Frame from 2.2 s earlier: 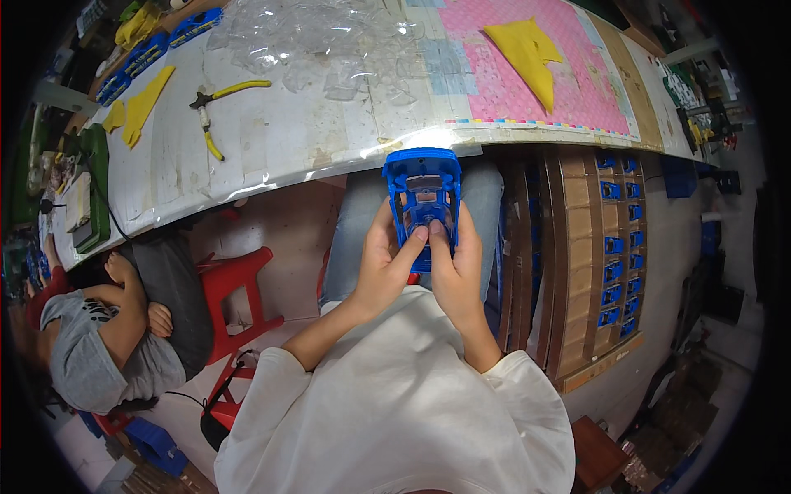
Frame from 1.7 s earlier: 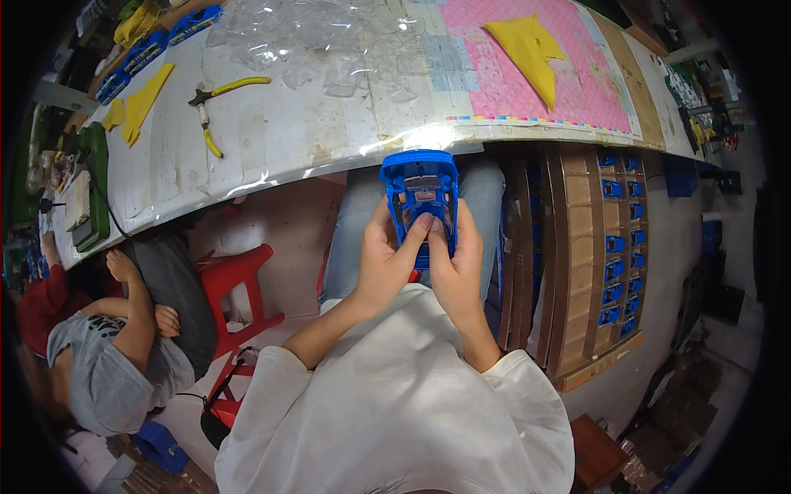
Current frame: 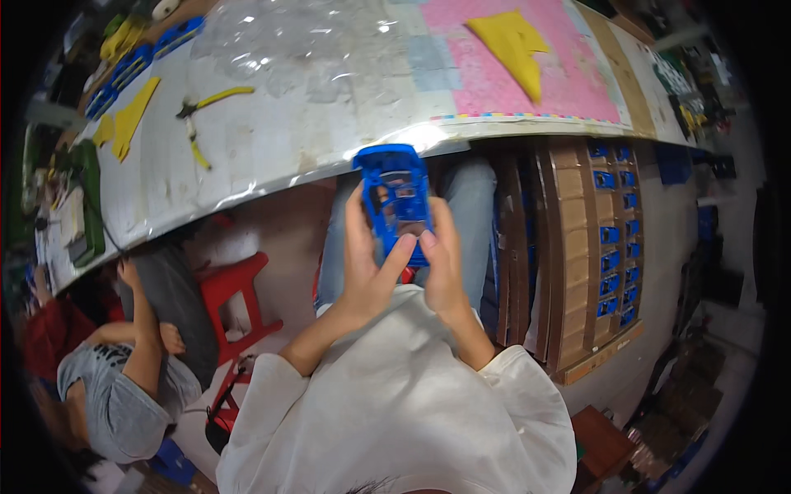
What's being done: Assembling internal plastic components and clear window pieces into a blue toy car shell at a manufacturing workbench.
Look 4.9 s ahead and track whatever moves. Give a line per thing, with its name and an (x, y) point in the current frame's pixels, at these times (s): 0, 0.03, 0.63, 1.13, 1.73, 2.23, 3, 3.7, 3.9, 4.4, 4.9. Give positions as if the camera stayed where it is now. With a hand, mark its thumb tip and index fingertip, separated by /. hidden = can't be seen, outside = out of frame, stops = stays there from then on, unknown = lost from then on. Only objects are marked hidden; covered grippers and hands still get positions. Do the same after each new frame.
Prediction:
blue toy car shell: (395, 200) (398, 201) (133, 179) (123, 205) (123, 205) (123, 205) hidden hidden hidden hidden hidden
blue toy car shell: (608, 235) (608, 235) (608, 235) (608, 234) (624, 239) (571, 210) (447, 220) (460, 235) (459, 235) (447, 238) (447, 234)
clear plastic window piece: hidden hidden hidden hidden hidden (288, 127) (387, 207) (450, 254) (449, 258) (441, 255) (434, 266)
left hand: (415, 237)/(383, 179) (416, 239)/(377, 178) (148, 180)/(130, 185) (217, 146)/(207, 128) (268, 101)/(247, 91) (305, 159)/(290, 134) (374, 254)/(378, 253) (423, 307)/(435, 305) (422, 308)/(435, 307) (424, 298)/(433, 295) (417, 303)/(428, 304)
right hand: (421, 232)/(414, 205) (423, 235)/(413, 204) (602, 247)/(614, 244) (603, 232)/(610, 230) (628, 237)/(626, 238) (587, 210)/(571, 186) (496, 213)/(444, 196) (505, 208)/(443, 203) (500, 207)/(444, 195) (490, 209)/(441, 193) (493, 208)/(438, 196)

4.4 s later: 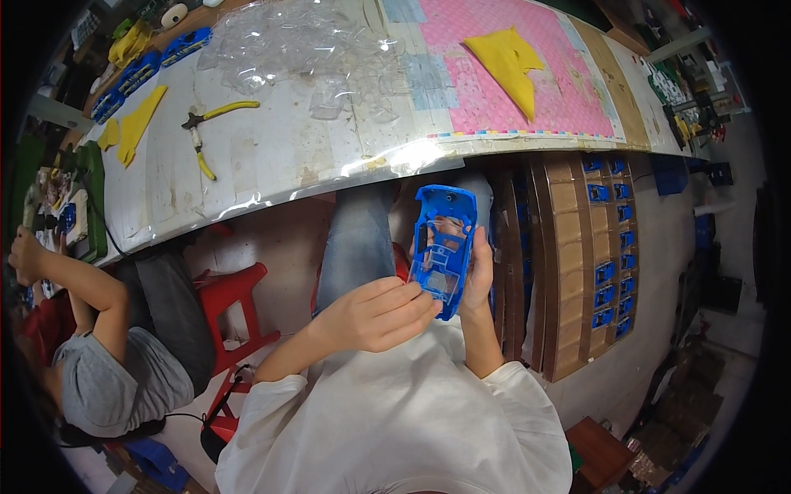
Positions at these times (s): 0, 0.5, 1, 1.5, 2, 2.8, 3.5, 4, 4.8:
blue toy car shell: (442, 251) (442, 248) (439, 248) (438, 246) (434, 246) (435, 248) (416, 249) (410, 248) (412, 243)
clear plastic window piece: (438, 268) (430, 278) (428, 275) (432, 268) (427, 273) (430, 273) (421, 256) (415, 247) (413, 241)
left hand: (420, 309)/(429, 306) (414, 313)/(424, 314) (416, 312)/(429, 308) (415, 305)/(423, 302) (412, 306)/(419, 305) (417, 310)/(424, 306) (416, 302)/(411, 278) (401, 224)/(388, 212) (408, 228)/(390, 207)
right hand: (485, 224)/(438, 208) (488, 223)/(435, 212) (477, 224)/(436, 206) (471, 234)/(443, 211) (466, 237)/(442, 215) (468, 238)/(439, 212) (457, 233)/(419, 212) (417, 249)/(416, 225) (423, 229)/(424, 230)

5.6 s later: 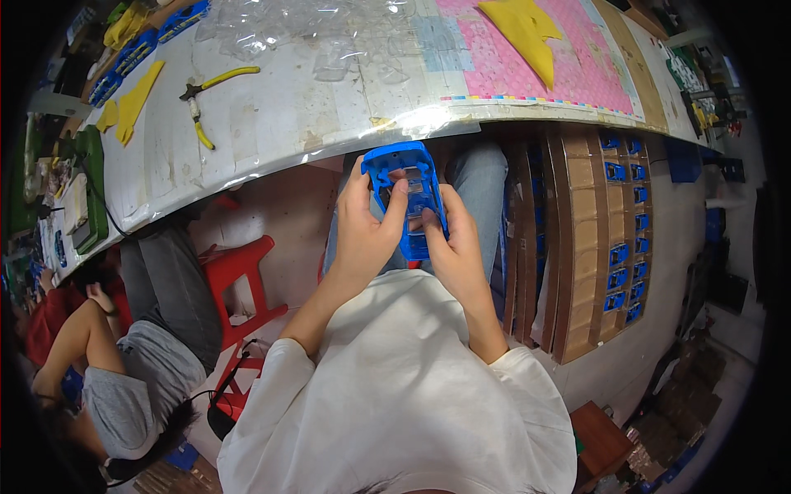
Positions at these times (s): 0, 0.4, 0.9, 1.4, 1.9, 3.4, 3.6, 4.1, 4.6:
blue toy car shell: (407, 198) (406, 197) (363, 177) (154, 134) (133, 169) hidden hidden hidden hidden
blue toy car shell: (619, 253) (619, 253) (619, 253) (619, 253) (621, 255) (425, 176) (422, 175) (438, 174) (436, 192)
yellow cloth: (523, 32) (523, 32) (523, 32) (523, 32) (523, 32) (523, 32) (527, 30) (481, 160) (474, 175)
left hand: (405, 186)/(397, 166) (418, 208)/(410, 181) (372, 191)/(343, 151) (154, 147)/(139, 156) (207, 111)/(201, 98) (387, 160)/(427, 131) (382, 160)/(428, 132) (396, 157)/(449, 152) (389, 155)/(454, 153)
right hand: (423, 211)/(415, 197) (425, 208)/(419, 197) (417, 253)/(440, 186) (608, 254)/(609, 260) (613, 249)/(613, 255) (520, 46)/(551, 33) (521, 43)/(527, 39) (464, 172)/(468, 152) (457, 204)/(453, 180)

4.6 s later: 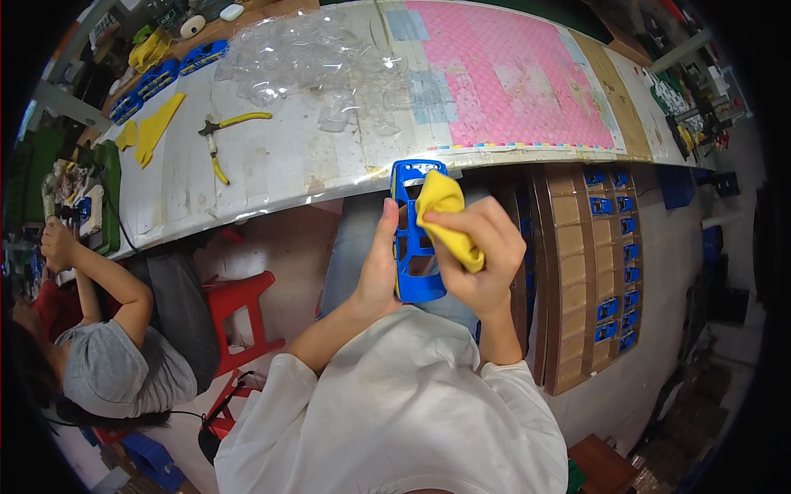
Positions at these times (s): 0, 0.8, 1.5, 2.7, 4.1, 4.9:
blue toy car shell: (418, 231) (399, 231) (412, 253) (475, 228) (407, 258) (386, 242)
clear plastic window piece: hidden hidden hidden (426, 194) (307, 217) (329, 241)
yellow cloth: (446, 216) (478, 194) (531, 93) stops
left hand: (379, 200)/(435, 198) (350, 202)/(422, 208) (422, 275)/(426, 248) (376, 193)/(380, 195) (328, 235)/(324, 231) (331, 267)/(331, 262)
right hand: (435, 241)/(429, 220) (492, 159)/(492, 147) (467, 201)/(417, 231) (519, 238)/(458, 193) (456, 270)/(408, 236) (447, 254)/(409, 229)

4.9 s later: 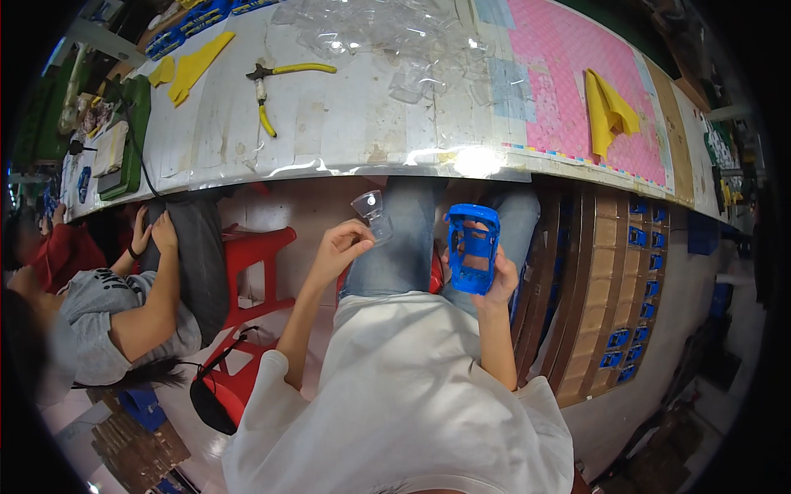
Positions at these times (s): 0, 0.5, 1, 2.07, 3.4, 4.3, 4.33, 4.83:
clear plastic window piece: (372, 216) (376, 202) (412, 235) (468, 257) (467, 248) (467, 239) stops
left hand: (369, 244)/(370, 239) (371, 215)/(371, 213) (399, 249)/(402, 239) (443, 290)/(460, 286) (451, 232)/(435, 193) (464, 222)/(457, 207) stops
right hand: (501, 257)/(463, 221) (493, 252)/(451, 217) (493, 249)/(450, 219) (507, 242)/(480, 206) (497, 252)/(472, 212) (478, 228)/(476, 224) stops

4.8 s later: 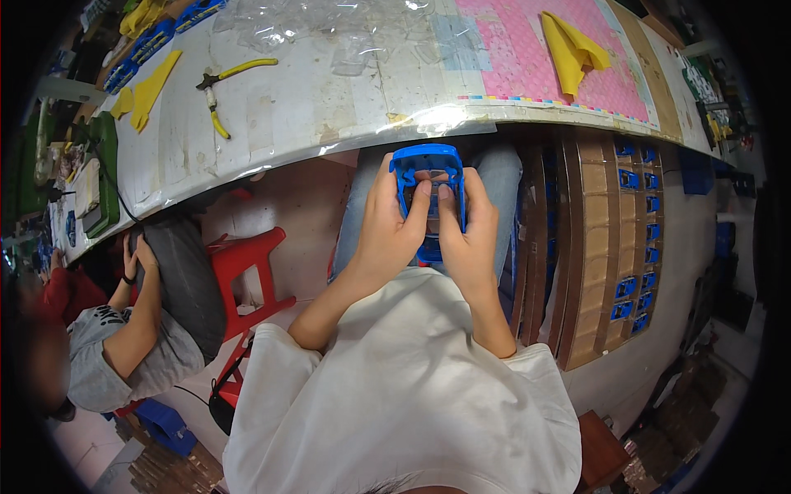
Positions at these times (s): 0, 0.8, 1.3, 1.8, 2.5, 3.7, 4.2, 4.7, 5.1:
blue toy car shell: (429, 200) (413, 193) (366, 177) (153, 124) (147, 140) stops
blue toy car shell: (628, 179) (628, 179) (628, 179) (628, 179) (632, 182) (482, 214) (421, 222) (417, 228) (425, 215)
clear plastic window piece: hidden hidden hidden hidden hidden (411, 142) (374, 201) (306, 166) (314, 201)
left hand: (427, 185)/(423, 172) (412, 173)/(405, 164) (363, 173)/(326, 138) (167, 123)/(146, 127) (282, 54)/(266, 56) (367, 172)/(386, 158) (364, 188)/(370, 157) (292, 185)/(286, 177) (316, 234)/(314, 226)
right hand: (443, 186)/(441, 185) (430, 207)/(421, 183) (408, 252)/(425, 184) (618, 193)/(629, 190) (623, 184)/(638, 187) (529, 185)/(453, 189) (487, 181)/(393, 183) (480, 190)/(406, 180) (483, 185)/(409, 199)

